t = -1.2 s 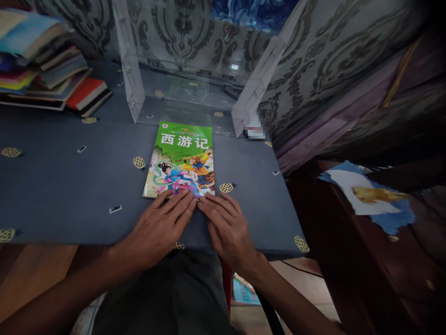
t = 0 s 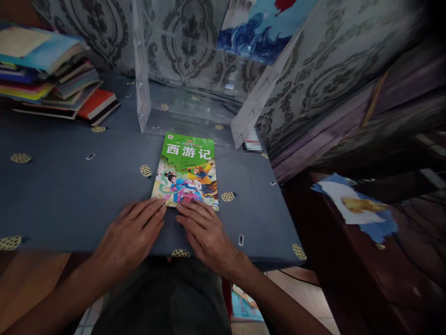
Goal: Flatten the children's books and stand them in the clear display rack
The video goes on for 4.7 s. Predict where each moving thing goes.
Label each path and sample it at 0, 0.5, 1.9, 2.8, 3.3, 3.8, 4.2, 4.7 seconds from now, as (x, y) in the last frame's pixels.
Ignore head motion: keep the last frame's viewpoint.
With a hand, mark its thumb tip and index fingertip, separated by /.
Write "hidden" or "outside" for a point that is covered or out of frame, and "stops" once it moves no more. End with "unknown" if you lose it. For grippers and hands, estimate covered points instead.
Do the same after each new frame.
green Journey to the West picture book: (187, 170) (187, 172) (193, 172) (198, 182) stops
left hand: (161, 223)/(168, 209) (163, 183)/(163, 166) (171, 193)/(198, 189) (192, 171)/(195, 157) (167, 153)/(178, 152) (134, 207)/(155, 210) (135, 203)/(159, 201) (147, 188)/(164, 187)
right hand: (188, 226)/(172, 220) (213, 208)/(203, 199) (219, 132)/(214, 133) (220, 159)/(217, 155) (171, 198)/(159, 198) (168, 196)/(150, 192) (163, 197)/(149, 191) (164, 184)/(152, 175)

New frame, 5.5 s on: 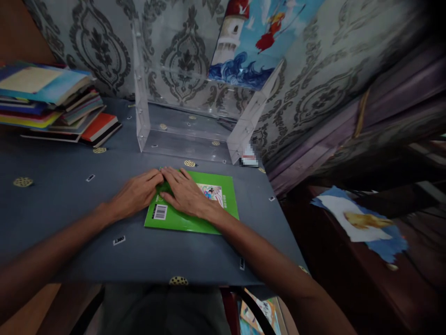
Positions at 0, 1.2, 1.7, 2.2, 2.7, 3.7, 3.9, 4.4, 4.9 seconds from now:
left hand: (155, 184)/(161, 189) (174, 182)/(184, 180) (198, 183)/(202, 184) (211, 185)/(220, 182) (220, 202)/(232, 198) (213, 237)/(230, 229) (212, 230)/(219, 214) (211, 230)/(216, 217) (208, 225)/(233, 220)
right hand: (159, 193)/(159, 171) (192, 195)/(195, 177) (209, 194)/(210, 179) (233, 186)/(221, 174) (232, 188)/(224, 178) (237, 224)/(225, 208) (234, 223)/(224, 209) (202, 192)/(195, 180) (206, 190)/(198, 183)

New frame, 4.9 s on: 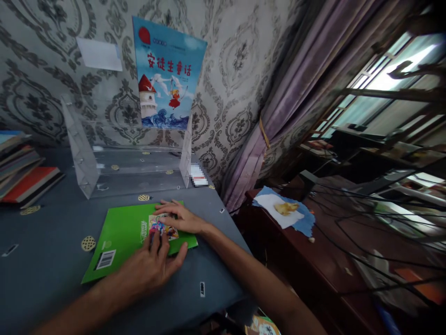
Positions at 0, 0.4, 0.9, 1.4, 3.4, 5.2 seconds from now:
green Journey to the West picture book: (140, 236) (137, 225) (155, 199) (148, 189) (148, 198) (168, 108)
left hand: (166, 258)/(186, 243) (152, 234)/(177, 220) (143, 204)/(158, 188) (115, 168)/(121, 154) (120, 184)/(127, 182) (153, 102)/(147, 96)
right hand: (156, 221)/(150, 216) (177, 198)/(168, 215) (174, 205)/(174, 191) (172, 199)/(168, 190) (175, 185)/(173, 195) (189, 105)/(188, 113)

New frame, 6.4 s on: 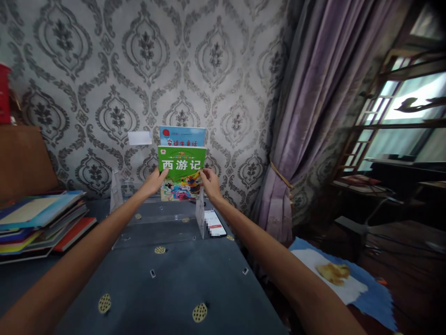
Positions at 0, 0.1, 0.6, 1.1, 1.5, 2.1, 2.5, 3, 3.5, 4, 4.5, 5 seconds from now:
blue picture book with cream text panel: (33, 209) (33, 209) (33, 209) (33, 209) (33, 209) (33, 209) (33, 209) (24, 208) (24, 216) (23, 229) (33, 240) (44, 263)
right hand: (199, 170)/(197, 170) (199, 171)/(197, 170) (200, 171)/(199, 171) (201, 172)/(200, 171) (204, 174)/(202, 173) (204, 181)/(201, 179) (153, 262)/(148, 258) (145, 296)/(141, 294) (142, 298)/(141, 299) (73, 233)/(69, 241) (58, 240)/(62, 235) (65, 269)/(66, 265)

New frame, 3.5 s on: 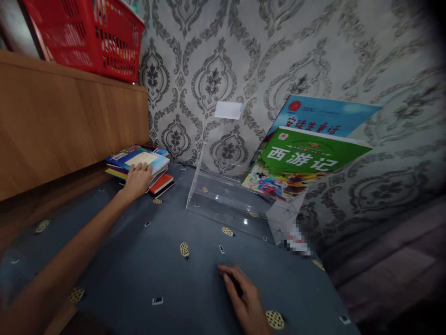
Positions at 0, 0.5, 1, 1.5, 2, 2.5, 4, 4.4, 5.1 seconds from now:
blue picture book with cream text panel: (139, 161) (141, 172) (142, 181) (146, 201) (154, 226) (180, 254) (204, 264) (204, 265) (211, 266)
left hand: (150, 173)/(152, 168) (150, 188)/(155, 179) (133, 196)/(143, 183) (123, 207)/(139, 194) (131, 233)/(144, 220) (161, 239)/(167, 229) (183, 249)/(187, 232) (187, 251)/(188, 233) (191, 249)/(190, 232)
right hand: (224, 274)/(216, 270) (171, 188)/(167, 193) (156, 187)/(158, 184) (157, 210)/(158, 207) (169, 233)/(167, 231) (200, 258)/(200, 255) (178, 244)/(178, 226) (190, 255)/(190, 233) (229, 260)/(224, 244)

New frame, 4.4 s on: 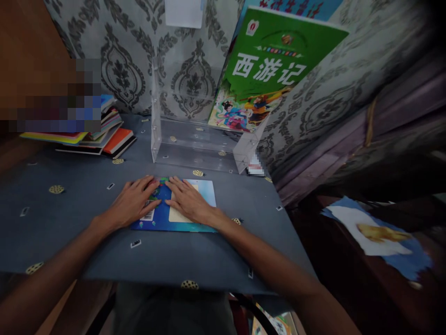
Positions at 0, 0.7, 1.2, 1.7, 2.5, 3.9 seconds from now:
left hand: (159, 199)/(160, 184) (164, 196)/(162, 182) (178, 187)/(178, 180) (200, 189)/(206, 182) (206, 194)/(214, 192) (181, 247)/(202, 233)
right hand: (163, 201)/(161, 183) (201, 194)/(196, 183) (216, 181)/(209, 173) (219, 176)/(213, 170) (218, 175)/(210, 173) (191, 206)/(181, 197)

